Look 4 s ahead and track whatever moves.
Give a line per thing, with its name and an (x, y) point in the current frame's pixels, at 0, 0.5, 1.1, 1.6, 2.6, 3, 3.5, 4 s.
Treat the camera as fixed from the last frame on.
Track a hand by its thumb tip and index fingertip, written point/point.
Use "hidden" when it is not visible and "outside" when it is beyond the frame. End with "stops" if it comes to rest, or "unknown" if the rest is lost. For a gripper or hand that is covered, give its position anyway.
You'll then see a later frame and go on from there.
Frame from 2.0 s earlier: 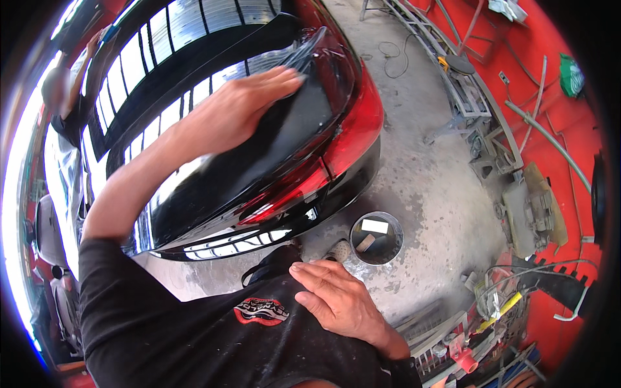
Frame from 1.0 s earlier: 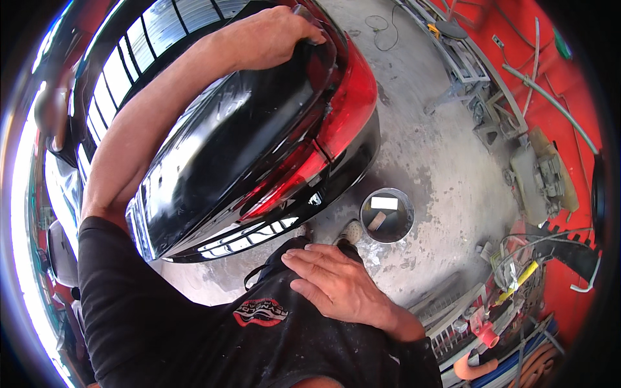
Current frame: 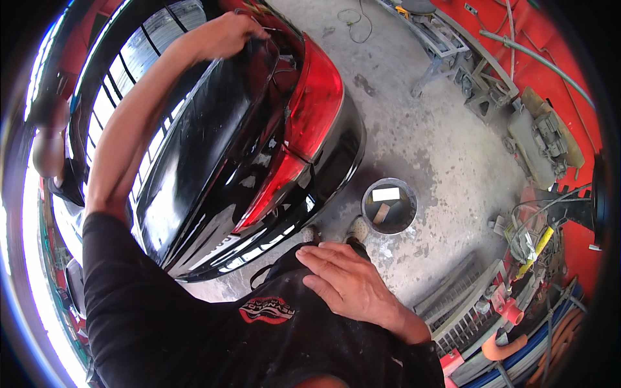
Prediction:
yellow sanding pad wrapped in grey sandpaper: (262, 31) (260, 22) (262, 77) (272, 59) (226, 125) (226, 126) (235, 86) (241, 55)
left hand: (243, 35)/(266, 36) (241, 31)/(264, 27) (209, 103)/(260, 83) (227, 75)/(270, 58) (193, 164)/(231, 137) (189, 165)/(235, 139) (209, 117)/(241, 91) (227, 73)/(243, 56)
right hand: (307, 283)/(302, 254) (308, 275)/(305, 246) (301, 262)/(294, 234) (294, 267)/(286, 239) (282, 264)/(274, 239) (280, 266)/(270, 243) (276, 272)/(267, 250) (276, 279)/(267, 256)

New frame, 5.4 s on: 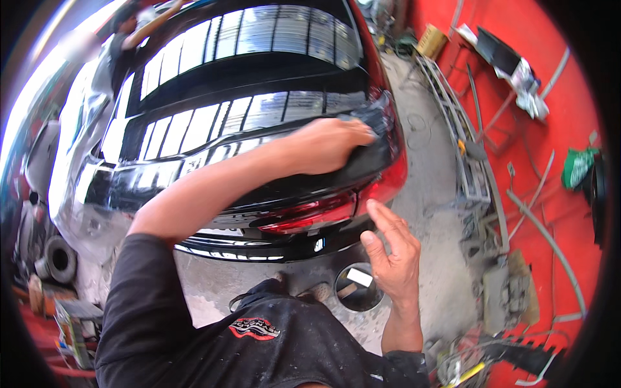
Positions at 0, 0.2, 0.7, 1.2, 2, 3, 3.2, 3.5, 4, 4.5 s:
yellow sanding pad wrapped in grey sandpaper: (369, 130) (390, 121) (358, 201) (371, 127) (363, 125) (181, 231) (186, 226) (150, 208) (138, 210) (113, 209)
left hand: (345, 150)/(373, 139) (383, 129)/(401, 114) (355, 139)/(367, 156) (212, 188)/(209, 159) (204, 223)/(186, 179) (123, 223)/(117, 209) (124, 223)/(119, 210) (124, 220)/(118, 208) (142, 275)/(133, 262) (164, 315)/(154, 306)
right hand: (366, 233)/(373, 207) (363, 199)/(398, 162) (347, 197)/(360, 155) (360, 130)/(371, 116) (346, 132)/(373, 142) (192, 233)/(172, 212) (191, 231)/(170, 211) (159, 209)/(140, 198) (141, 209)/(127, 199) (114, 213)/(106, 201)

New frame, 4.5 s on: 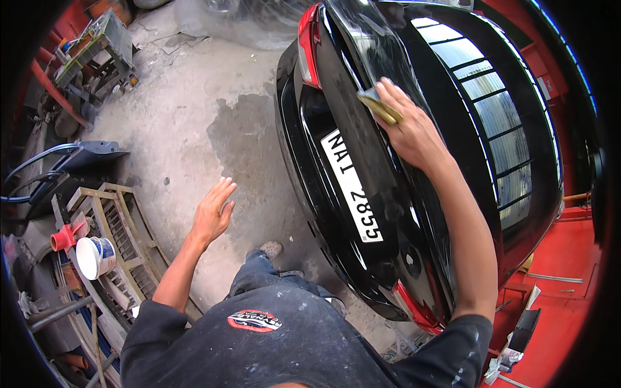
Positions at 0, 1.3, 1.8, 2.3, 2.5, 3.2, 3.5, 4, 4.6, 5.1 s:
yellow sanding pad wrapped in grey sandpaper: (379, 106) (426, 122) (369, 80) (352, 56) (356, 50) (355, 35) (356, 37) (362, 50) (361, 21) (385, 13)
left hand: (231, 203)/(234, 185) (334, 124)/(346, 103) (305, 47)/(314, 35) (283, 58)/(291, 48) (295, 60)/(302, 50) (305, 33)/(313, 24) (377, 51)/(387, 50) (394, 51)/(413, 45) (403, 45)/(435, 35) outside
right hand: (379, 113)/(381, 85) (421, 125)/(417, 114) (381, 93)/(380, 57) (366, 64)/(371, 41) (366, 60)/(373, 38) (365, 48)/(368, 27) (363, 40)/(365, 24) (364, 51)/(360, 29) (364, 29)/(361, 14) (376, 11)/(369, 15)

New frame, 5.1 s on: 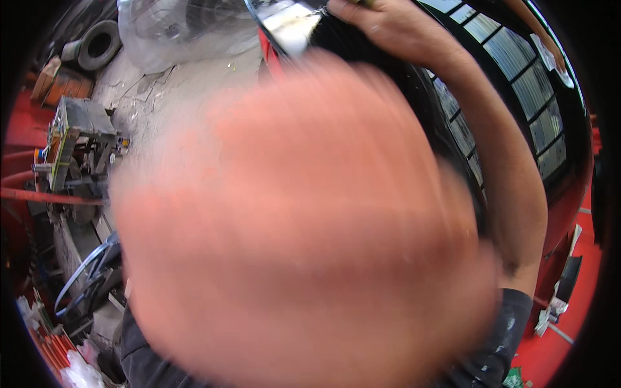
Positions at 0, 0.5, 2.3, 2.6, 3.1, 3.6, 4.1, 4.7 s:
yellow sanding pad wrapped in grey sandpaper: (361, 3) (530, 161) (520, 343) (503, 360) (458, 359) (400, 337) (379, 327) hidden
left hand: (347, 347)/(488, 187) (375, 66)/(356, 9) (394, 242)/(422, 159) (424, 323)/(464, 262) (472, 339)/(497, 314) (453, 351)/(474, 347) (383, 328)/(385, 325) (390, 293)/(389, 286)
right hand: (346, 7)/(336, 12) (540, 171)/(528, 148) (523, 359)/(533, 326) (505, 376)/(516, 347) (462, 365)/(463, 352) (398, 339)/(397, 336) (377, 326)/(376, 325) (377, 293)/(375, 293)

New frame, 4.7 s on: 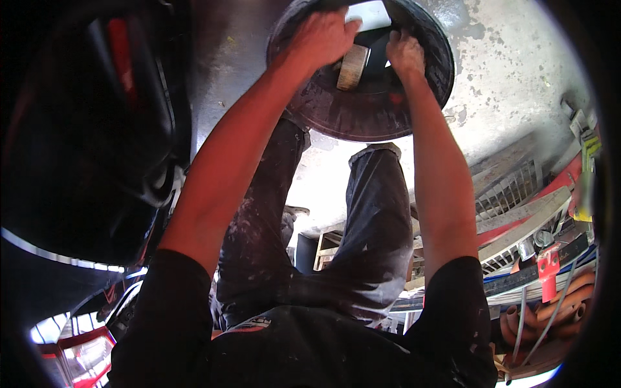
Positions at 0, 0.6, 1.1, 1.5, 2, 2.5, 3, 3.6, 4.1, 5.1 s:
yellow sanding pad wrapped in grey sandpaper: hidden hidden (365, 95) (386, 111) (396, 116) hidden hidden hidden hidden hidden
white rectangular sanding block: (367, 16) (363, 42) (314, 59) (315, 60) (337, 20) stops
small folded dark grey sandpaper: hidden hidden (375, 63) (398, 80) (397, 69) (375, 51) (371, 41) (371, 36) (488, 213) hidden
left hand: (362, 22)/(351, 13) (345, 26)/(343, 32) (327, 34)/(348, 42) (324, 38)/(341, 46) (372, 61)/(364, 43) (359, 50)/(359, 38) (356, 46)/(354, 44) (349, 43)/(350, 32) (432, 190)/(439, 139) outside
right hand: (387, 33)/(394, 33) (349, 64)/(356, 50) (411, 63)/(380, 57) (426, 77)/(398, 68) (431, 71)/(400, 63) (386, 64)/(406, 43) (387, 34)/(374, 41) (390, 32)/(374, 34) (505, 272)/(484, 212) unknown

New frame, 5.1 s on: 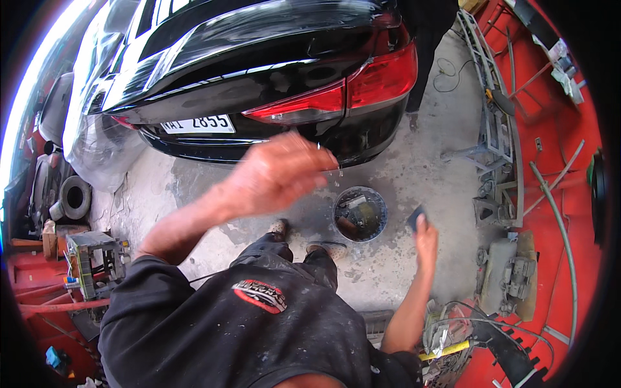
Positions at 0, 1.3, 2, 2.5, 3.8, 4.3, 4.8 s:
small folded dark grey sandpaper: (417, 217) (351, 11) (384, 9) outside outside outside outside
left hand: (319, 181)/(330, 165) (243, 71)/(238, 33) (237, 69)/(226, 35) (221, 69)/(214, 41) unknown
right hand: (421, 216)/(415, 224) (343, 13)/(366, 13) (373, 12)/(391, 28) (381, 4)/(382, 8) outside outside/(392, 4) outside/(384, 1)

